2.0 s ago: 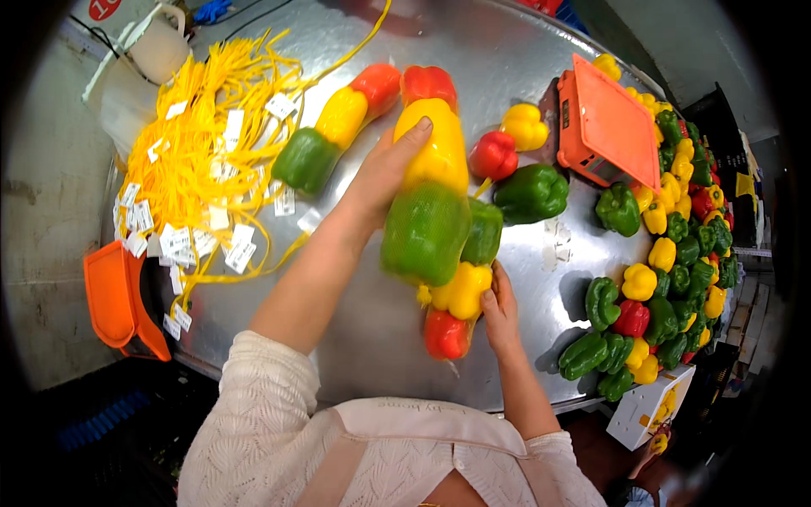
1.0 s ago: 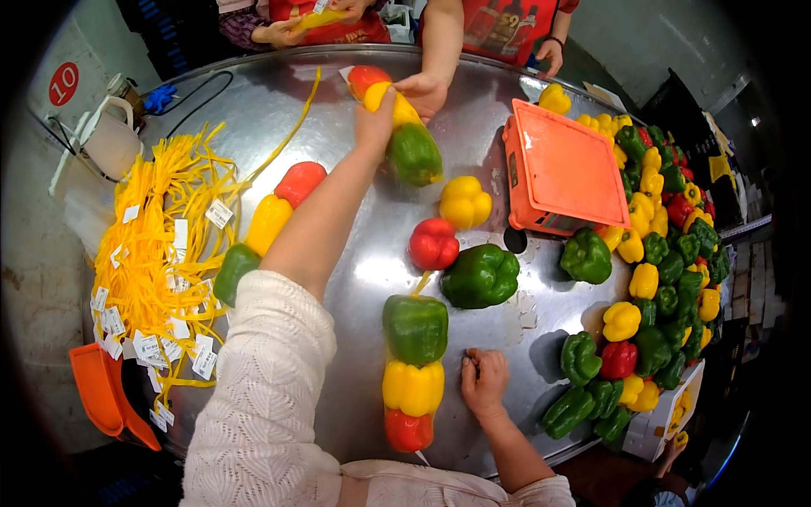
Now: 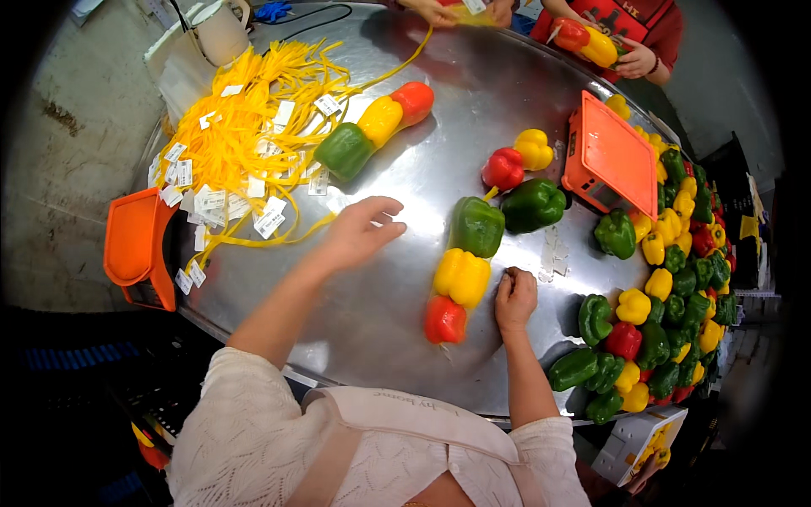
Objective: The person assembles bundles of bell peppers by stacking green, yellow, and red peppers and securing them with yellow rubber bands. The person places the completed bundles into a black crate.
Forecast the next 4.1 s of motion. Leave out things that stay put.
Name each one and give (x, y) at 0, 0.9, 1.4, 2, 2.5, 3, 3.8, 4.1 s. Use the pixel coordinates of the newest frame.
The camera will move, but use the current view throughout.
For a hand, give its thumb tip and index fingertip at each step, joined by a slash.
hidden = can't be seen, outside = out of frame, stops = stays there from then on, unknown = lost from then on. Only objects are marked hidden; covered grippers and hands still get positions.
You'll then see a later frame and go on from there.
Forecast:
netted bundle of green, yellow and red peppers: (378, 123) (365, 131) (357, 205) (357, 226) (363, 252) (401, 266) (411, 270) (422, 267)
netted bundle of green, yellow and red peppers: (461, 276) (461, 276) (461, 276) (465, 275) (473, 290) (443, 295) (472, 338) (471, 346)
left hand: (402, 229)/(400, 209) (378, 132)/(362, 122) (324, 169)/(380, 180) (341, 202)/(367, 198) (364, 249)/(349, 223) (380, 258)/(383, 249) (417, 277)/(409, 248) (431, 285)/(415, 250)
right hand: (508, 277)/(510, 272) (509, 278)/(509, 274) (513, 268)/(515, 266) (470, 258)/(517, 225) (472, 284)/(511, 253) (456, 300)/(474, 277) (502, 353)/(473, 306) (496, 368)/(476, 307)

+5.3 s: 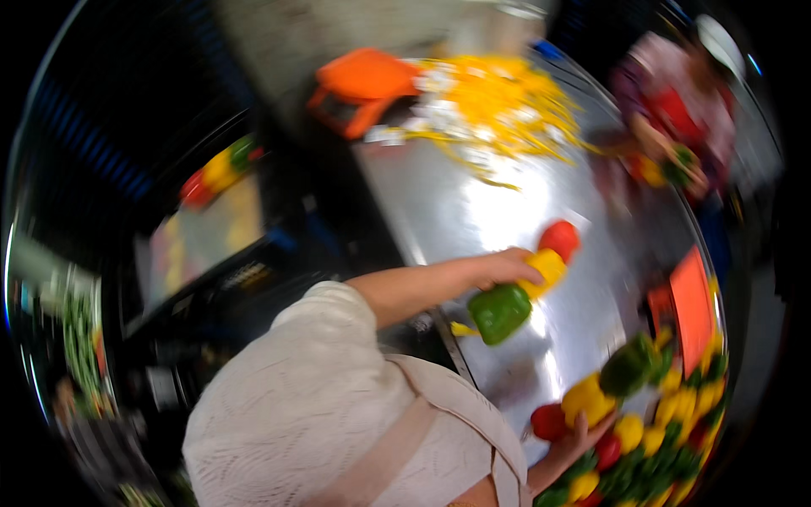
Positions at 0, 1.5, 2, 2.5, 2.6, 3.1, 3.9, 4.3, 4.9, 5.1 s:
netted bundle of green, yellow and red peppers: (537, 275) (229, 187) hidden hidden hidden hidden (215, 210) (215, 210) (215, 210) (220, 204)
netted bundle of green, yellow and red peppers: (589, 399) (433, 281) (506, 316) (565, 366) (570, 365) (580, 366) (593, 370) (581, 323) (287, 150) (207, 177)
left hand: (541, 281)/(544, 276) (226, 209)/(228, 166) (335, 219)/(381, 181) (562, 317)/(615, 337) (575, 319)/(625, 338) (580, 315)/(631, 333) (536, 304)/(582, 302) (254, 228)/(254, 203) (227, 231)/(221, 204) (222, 210)/(213, 187)
right hand: (583, 414)/(614, 398) (409, 293)/(468, 265) (489, 332)/(545, 304) (583, 393)/(576, 351) (588, 391)/(582, 353) (598, 383)/(594, 346) (604, 380)/(588, 343) (587, 306)/(548, 265) (269, 152)/(287, 120) (184, 198)/(209, 134)

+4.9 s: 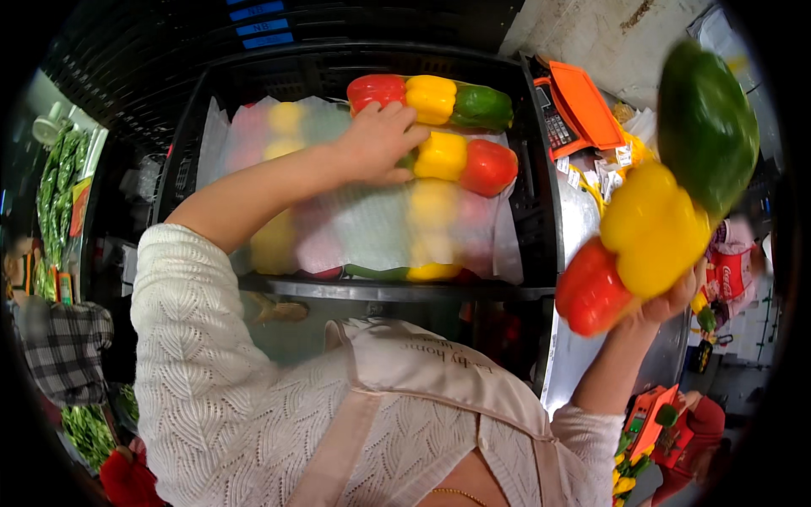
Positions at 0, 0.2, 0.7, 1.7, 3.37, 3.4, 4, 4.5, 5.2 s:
netted bundle of green, yellow and red peppers: (440, 156) (435, 141) (436, 142) (441, 132) (441, 132) (441, 132) (441, 132) hidden hidden
netted bundle of green, yellow and red peppers: (654, 228) (538, 144) (431, 204) (441, 183) (453, 186) (453, 186) (453, 186) hidden hidden
left hand: (405, 171)/(419, 134) (405, 137)/(406, 100) (410, 136)/(404, 107) (373, 222)/(404, 155) (517, 435)/(540, 415) (518, 438)/(540, 420) (551, 423)/(569, 410) (579, 395)/(585, 392) (576, 386)/(587, 385)
right hand: (688, 264)/(666, 200) (557, 183)/(572, 93) (450, 214)/(417, 178) (458, 213)/(452, 144) (569, 493)/(589, 476) (569, 495)/(590, 480) (535, 455)/(542, 444) (528, 452)/(527, 450) (549, 476)/(551, 474)

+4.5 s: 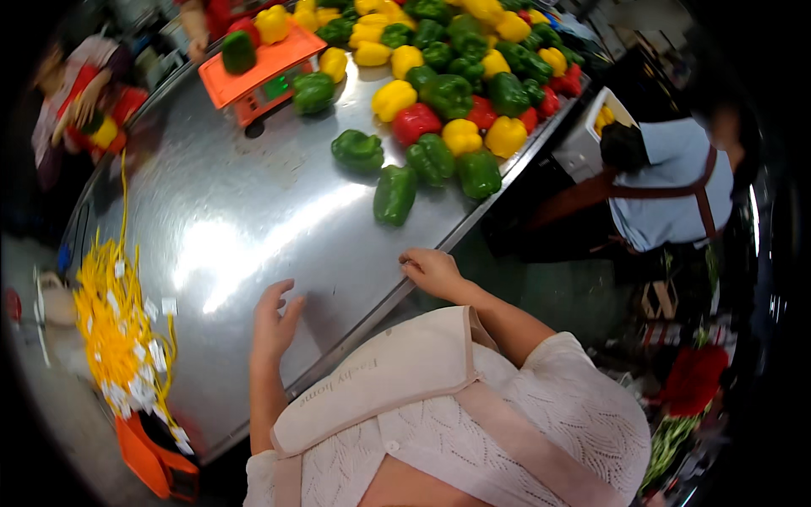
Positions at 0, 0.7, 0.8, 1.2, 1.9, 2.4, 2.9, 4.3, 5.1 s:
green bell pepper: hidden hidden hidden hidden hidden hidden hidden (501, 6) outside
left hand: (300, 298)/(291, 281) (295, 259)/(283, 246) (293, 257)/(281, 246) (287, 262)/(274, 250) (285, 264)/(273, 252) (333, 203)/(330, 193) (302, 163)/(295, 167) (289, 194)/(287, 194) (289, 198)/(288, 200)
right hand: (405, 267)/(403, 260) (419, 209)/(414, 201) (419, 183)/(414, 174) (449, 192)/(446, 178) (514, 154)/(528, 131) (537, 158)/(554, 130) (493, 42)/(511, 15) (513, 7)/outside outside

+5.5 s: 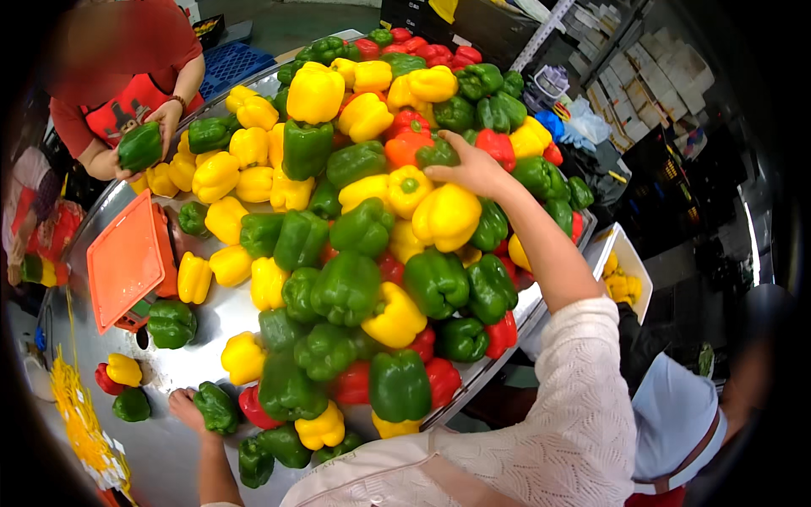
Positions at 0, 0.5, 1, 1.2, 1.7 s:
green bell pepper: (440, 153) (471, 36) (430, 60) (430, 60) hidden
large yellow bell pepper: (446, 217) (446, 217) (448, 217) (455, 112) (474, 126)
right hand: (430, 173)/(446, 134) (494, 30)/(483, 38) (445, 231)/(444, 182) (467, 78)/(449, 88) (510, 197)/(522, 165)

